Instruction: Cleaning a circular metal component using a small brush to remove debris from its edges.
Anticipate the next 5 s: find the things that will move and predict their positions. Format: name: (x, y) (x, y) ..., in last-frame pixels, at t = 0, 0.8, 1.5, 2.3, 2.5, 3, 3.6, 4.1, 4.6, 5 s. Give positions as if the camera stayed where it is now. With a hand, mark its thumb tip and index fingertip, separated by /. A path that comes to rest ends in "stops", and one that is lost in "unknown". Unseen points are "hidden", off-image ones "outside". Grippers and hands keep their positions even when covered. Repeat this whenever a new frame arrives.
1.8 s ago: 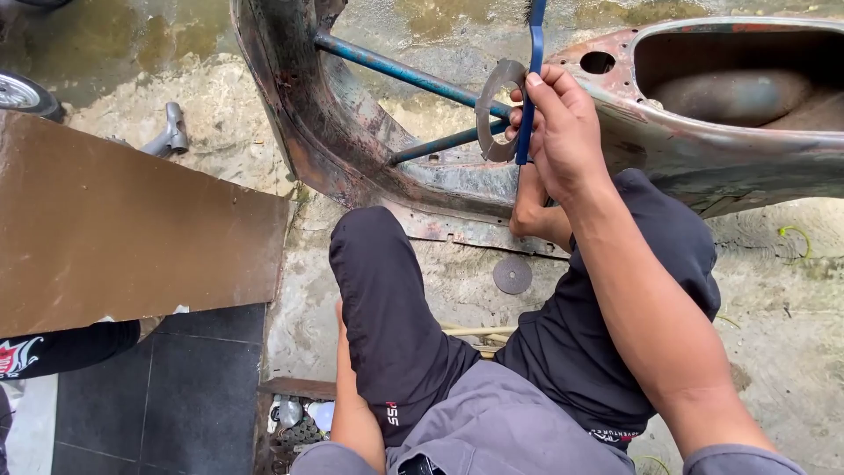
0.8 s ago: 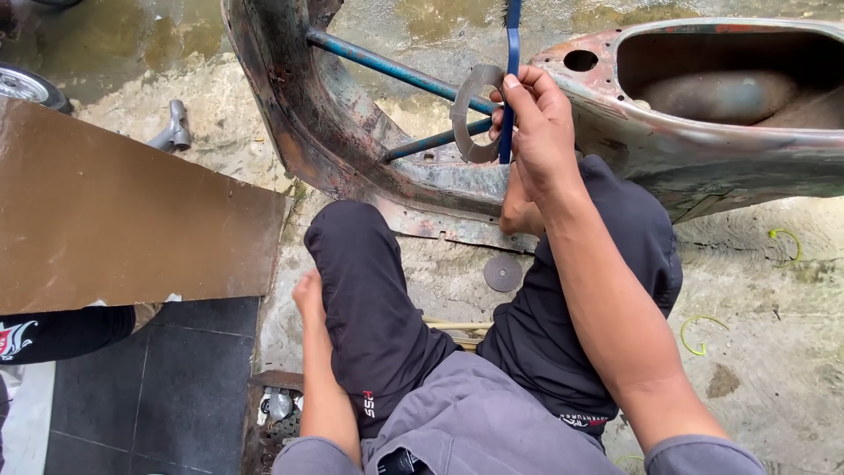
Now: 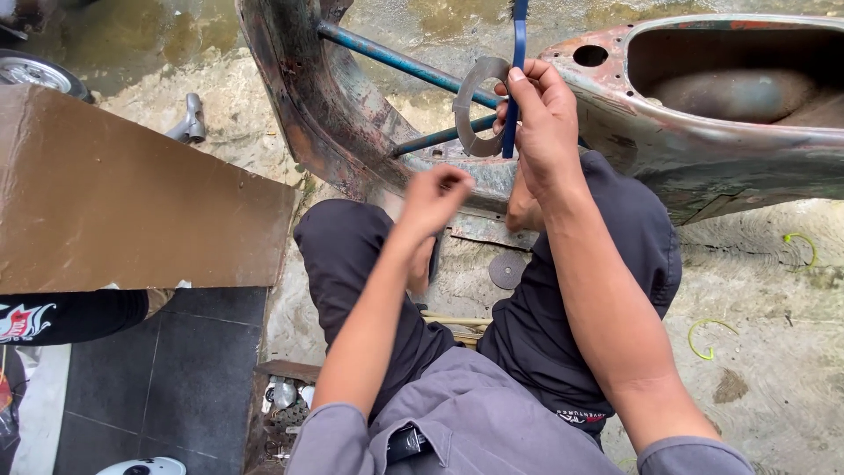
flat metal ring plate: (483, 107) (478, 75) (414, 18) (391, 41) (398, 46) (401, 50) (408, 47) (413, 52) (418, 59) (416, 59)
small blue wire brush: (517, 63) (508, 16) outside outside (416, 10) (429, 47) (423, 78) (450, 57) stops
left hand: (466, 183)/(468, 178) (533, 88)/(537, 112) (356, 3)/outside (325, 22)/outside (336, 22)/outside (349, 25)/outside (368, 22)/outside (392, 25)/outside (401, 34)/(439, 5) (399, 36)/(436, 9)
right hand: (514, 76)/(509, 69) (506, 30)/(500, 25) outside (421, 12)/outside (429, 23)/(425, 25) (435, 60)/(434, 69) (435, 76)/(438, 88) (448, 66)/(449, 51) (439, 68)/(440, 47) (442, 73)/(443, 54)

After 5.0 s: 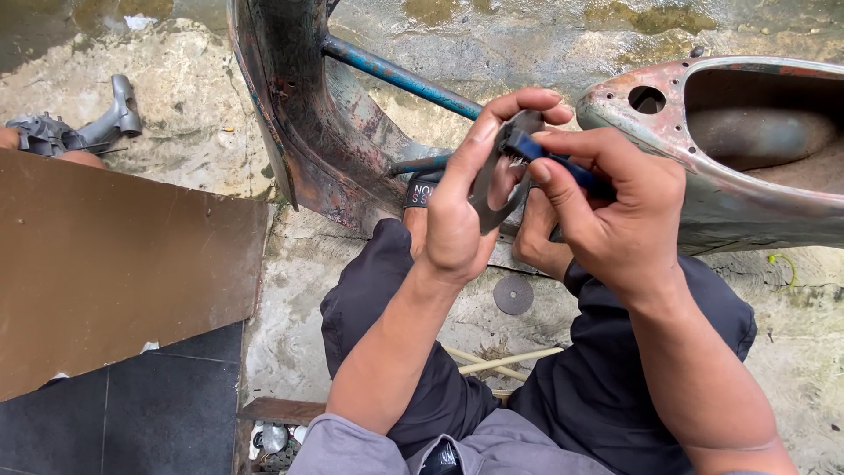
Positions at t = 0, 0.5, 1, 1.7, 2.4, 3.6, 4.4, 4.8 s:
flat metal ring plate: (506, 172) (512, 176) (509, 175) (498, 166) (445, 157) (453, 163) stops
small blue wire brush: (557, 162) (548, 181) (541, 199) (525, 221) (539, 184) (526, 219) (522, 224) (519, 228)
left hand: (483, 135)/(545, 98) (492, 132)/(552, 104) (486, 136)/(544, 105) (472, 129)/(529, 96) (384, 147)/(436, 86) (408, 133)/(439, 110) (407, 138)/(435, 118) (406, 140)/(435, 117)
right hand: (531, 176)/(538, 153) (529, 184)/(534, 164) (523, 203)/(524, 181) (516, 227)/(513, 206) (522, 201)/(519, 184) (515, 218)/(510, 204) (513, 227)/(510, 210) (510, 230)/(508, 211)

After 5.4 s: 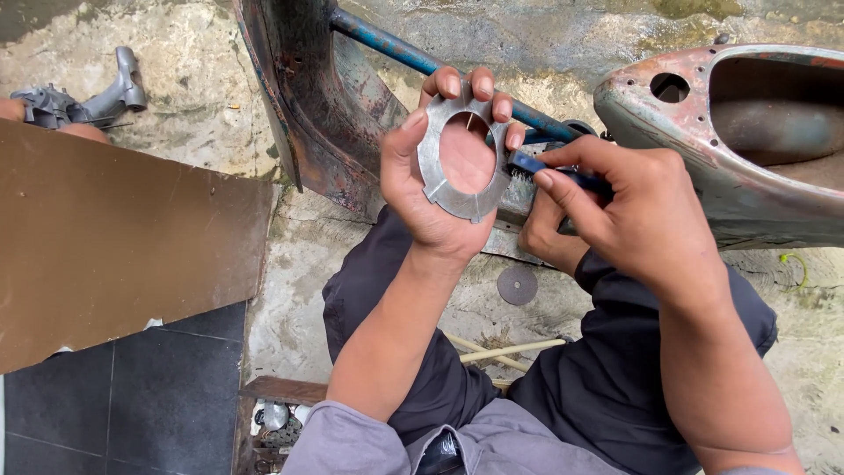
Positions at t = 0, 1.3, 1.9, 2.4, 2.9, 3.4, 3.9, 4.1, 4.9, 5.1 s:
flat metal ring plate: (466, 152) (521, 177) (527, 178) (514, 173) (514, 176) (530, 184) (520, 178) stops
small blue wire brush: (562, 175) (555, 164) (577, 149) (562, 166) (535, 204) (584, 168) (546, 202) (576, 171) (559, 195) (566, 190)
left hand: (421, 120)/(454, 95) (490, 139)/(567, 65) (486, 122)/(572, 73) (460, 109)/(560, 76) (463, 107)/(572, 84) (488, 111)/(590, 99) (474, 108)/(578, 93) (483, 108)/(583, 93) (483, 113)/(580, 102) (479, 113)/(579, 98)
right hand: (544, 193)/(542, 178) (541, 167)/(545, 146) (555, 162)/(559, 139) (540, 184)/(547, 148) (518, 209)/(525, 177) (557, 184)/(562, 156) (530, 206)/(530, 176) (548, 188)/(554, 159) (541, 200)/(542, 169) (544, 202)/(541, 171)

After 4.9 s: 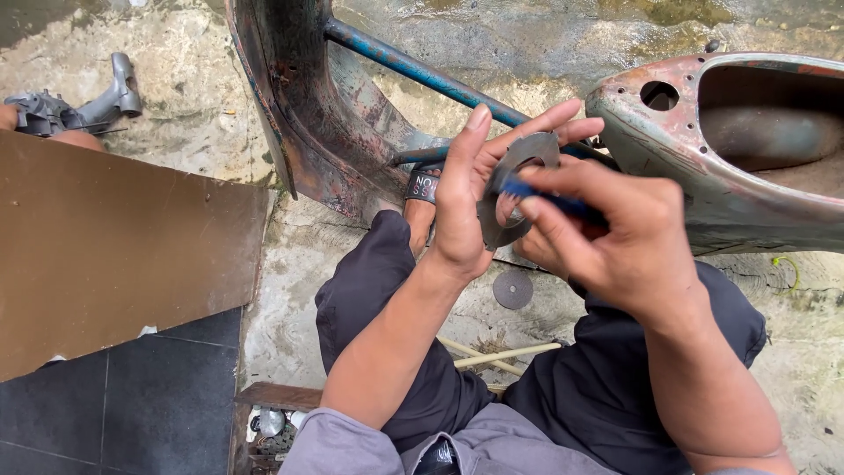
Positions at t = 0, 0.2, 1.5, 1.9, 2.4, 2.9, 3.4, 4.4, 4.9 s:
flat metal ring plate: (518, 189) (516, 186) (453, 157) (444, 158) (447, 162) (449, 167) (451, 168) (529, 166) (501, 166)
small blue wire brush: (554, 201) (561, 195) (531, 211) (523, 225) (537, 193) (530, 209) (532, 220) (592, 153) (584, 136)
left hand: (477, 117)/(575, 105) (473, 117)/(574, 102) (399, 129)/(462, 64) (393, 144)/(430, 74) (400, 146)/(440, 77) (399, 134)/(432, 106) (395, 132)/(435, 106) (463, 119)/(539, 94) (421, 121)/(521, 65)
right hand: (536, 205)/(537, 173) (539, 207)/(536, 176) (520, 225)/(514, 202) (513, 228)/(508, 208) (523, 215)/(519, 194) (516, 222)/(516, 200) (517, 232)/(511, 209) (597, 149)/(579, 146) (566, 153)/(586, 105)

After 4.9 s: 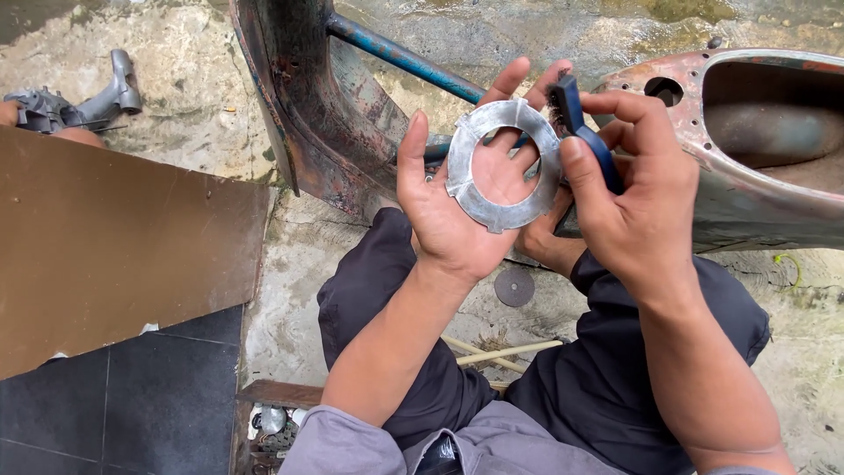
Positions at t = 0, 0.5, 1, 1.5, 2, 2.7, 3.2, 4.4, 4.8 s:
flat metal ring plate: (504, 165) (481, 158) (476, 156) (474, 155) (496, 163) (475, 159) (478, 157) (515, 176) (524, 183)
small blue wire brush: (587, 135) (512, 209) (520, 209) (519, 209) (527, 202) (517, 215) (523, 212) (543, 218) (548, 211)
left hand: (424, 120)/(523, 65) (418, 125)/(486, 66) (416, 121)/(489, 67) (411, 129)/(485, 70) (431, 127)/(503, 82) (402, 130)/(479, 72) (408, 130)/(487, 71) (450, 130)/(551, 98) (463, 128)/(575, 103)
right hand: (568, 152)/(588, 104) (506, 215)/(500, 201) (512, 211)/(504, 203) (509, 215)/(501, 203) (514, 210)/(508, 199) (511, 221)/(503, 209) (512, 217)/(508, 205) (542, 219)/(542, 207) (542, 216)/(543, 200)

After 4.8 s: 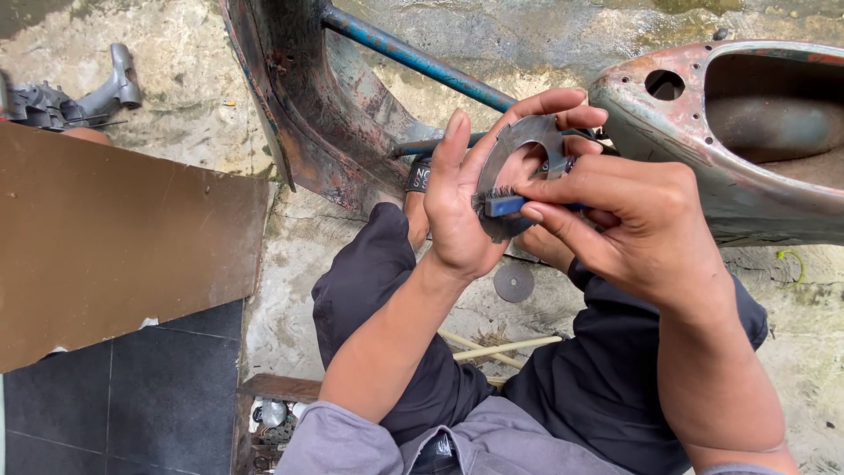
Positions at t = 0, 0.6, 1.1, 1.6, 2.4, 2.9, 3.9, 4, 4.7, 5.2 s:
flat metal ring plate: (520, 175) (523, 182) (524, 179) (515, 175) (510, 170) (511, 173) (448, 148) (434, 148) (431, 154) (461, 165)
small blue wire brush: (545, 205) (572, 168) (556, 189) (540, 195) (535, 197) (555, 181) (519, 206) (535, 184) (526, 189) (519, 222)
left hand: (457, 119)/(573, 93) (475, 121)/(585, 96) (467, 121)/(582, 97) (449, 114)/(572, 90) (441, 110)/(566, 80) (449, 118)/(569, 84) (368, 135)/(453, 50) (357, 145)/(431, 53) (358, 173)/(417, 65) (399, 182)/(463, 78)
right hand: (539, 209)/(540, 193) (550, 175)/(551, 152) (542, 192)/(543, 173) (531, 202)/(531, 180) (527, 203)/(526, 182) (532, 198)/(533, 179) (511, 212)/(508, 201) (518, 200)/(517, 188) (516, 200)/(512, 188) (510, 230)/(502, 218)

